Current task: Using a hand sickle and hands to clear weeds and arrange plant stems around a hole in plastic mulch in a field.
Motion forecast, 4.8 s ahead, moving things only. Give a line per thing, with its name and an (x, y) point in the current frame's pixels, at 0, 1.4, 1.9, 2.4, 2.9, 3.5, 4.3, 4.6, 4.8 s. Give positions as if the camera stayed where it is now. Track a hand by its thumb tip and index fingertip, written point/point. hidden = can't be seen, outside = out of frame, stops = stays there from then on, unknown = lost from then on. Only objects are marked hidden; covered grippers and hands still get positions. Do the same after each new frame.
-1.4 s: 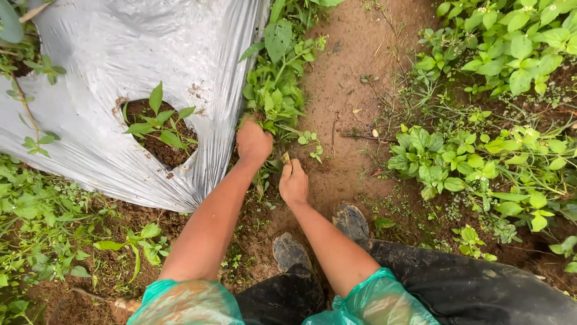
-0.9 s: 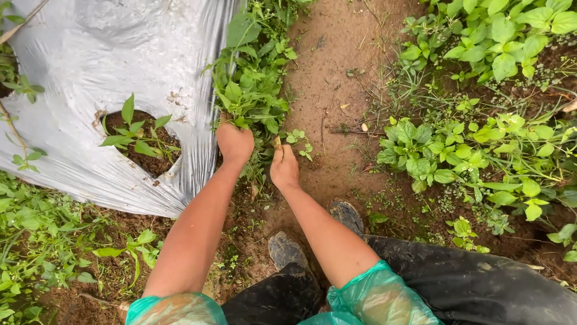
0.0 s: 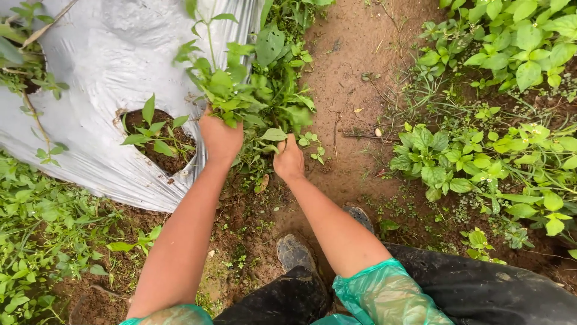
left hand: (239, 111)/(236, 125) (246, 120)/(243, 129) (245, 122)/(244, 128) (243, 121)/(243, 129) (238, 117)/(241, 127) stops
right hand: (284, 146)/(285, 142) (263, 153)/(264, 156) (260, 150)/(265, 151) (281, 150)/(285, 142) (276, 147)/(273, 148) (279, 142)/(275, 138) (290, 142)/(289, 140) (284, 141)/(285, 136) (278, 133)/(283, 126)

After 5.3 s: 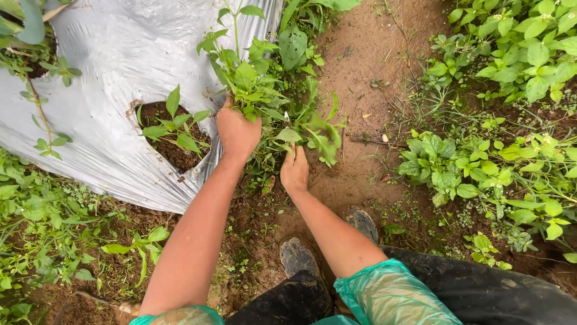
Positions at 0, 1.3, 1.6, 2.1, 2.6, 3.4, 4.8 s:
small knife with wooden handle: (289, 131) (320, 152) (310, 147) hidden hidden hidden (313, 148)
bunch of leafy weeds: (251, 86) (292, 84) (278, 90) (270, 91) (271, 92) (255, 87) (260, 98)
left hand: (255, 112)/(252, 115) (280, 121)/(276, 106) (264, 110)/(257, 115) (263, 115)/(259, 125) (266, 113)/(262, 123) (266, 116)/(261, 122) (265, 126)/(260, 132)
right hand: (296, 148)/(289, 156) (317, 169)/(314, 174) (302, 155)/(300, 154) (294, 154)/(294, 135) (286, 154)/(294, 130) (299, 140)/(294, 139) (307, 156)/(306, 154)

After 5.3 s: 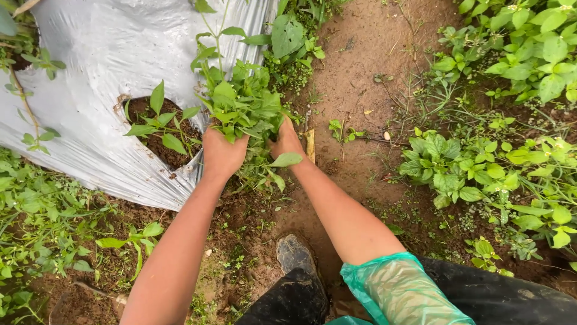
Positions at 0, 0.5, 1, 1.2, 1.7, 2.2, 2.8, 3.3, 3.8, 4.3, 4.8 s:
bunch of leafy weeds: (242, 105) (245, 104) (247, 104) (248, 104) (229, 116) (203, 116) (217, 116) (214, 115) (215, 123) (225, 134) (217, 143)
small leafy weed clump: hidden hidden (310, 104) (313, 91) (257, 107) hidden hidden hidden hidden hidden hidden
small weed tuft: hidden hidden hidden hidden hidden hidden (269, 129) (281, 133) (289, 132) (250, 153) hidden
left hand: (250, 141)/(245, 147) (252, 137)/(246, 143) (250, 137)/(246, 138) (252, 136)/(246, 138) (238, 150)/(231, 150) (231, 152)/(221, 150) (236, 149)/(223, 145) (233, 147)/(219, 141) (239, 152)/(222, 141) (225, 168)/(208, 158) (219, 165)/(214, 185)
right hand: (270, 134)/(277, 114) (273, 131)/(275, 117) (296, 120)/(298, 126) (301, 108)/(299, 112) (257, 125)/(251, 111) (249, 162)/(256, 137) (261, 141)/(266, 134) (271, 144)/(277, 139) (284, 144)/(288, 135) (228, 170)/(234, 151) (264, 190)/(267, 165)

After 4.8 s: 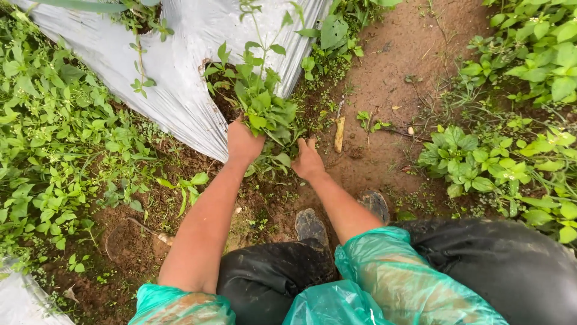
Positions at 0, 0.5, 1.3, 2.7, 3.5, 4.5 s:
bunch of leafy weeds: (266, 108) (267, 109) (276, 102) (288, 84) (303, 75) (316, 79)
left hand: (264, 127)/(258, 143) (267, 128)/(259, 133) (275, 123)/(264, 137) (285, 106)/(274, 118) (302, 99)/(291, 105) (314, 100)/(307, 86)
right hand: (295, 162)/(301, 142) (296, 153)/(299, 144) (324, 127)/(327, 116) (329, 124)/(332, 121) (327, 125)/(325, 123) (330, 99)/(336, 100)

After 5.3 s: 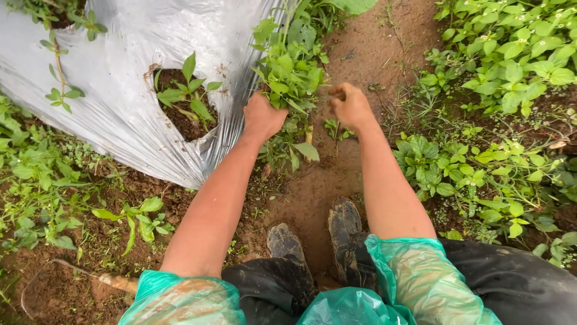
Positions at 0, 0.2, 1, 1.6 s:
bunch of leafy weeds: (290, 77) (291, 71) (280, 82) (261, 66)
small green weed sprig: (337, 130) (332, 124) (305, 99) hidden
left hand: (287, 103)/(276, 116) (292, 101)/(279, 117) (276, 101)/(264, 102) (269, 97)/(255, 87)
right hand: (328, 104)/(327, 96) (324, 135)/(332, 122) (302, 109)/(298, 104) (299, 126)/(306, 114)

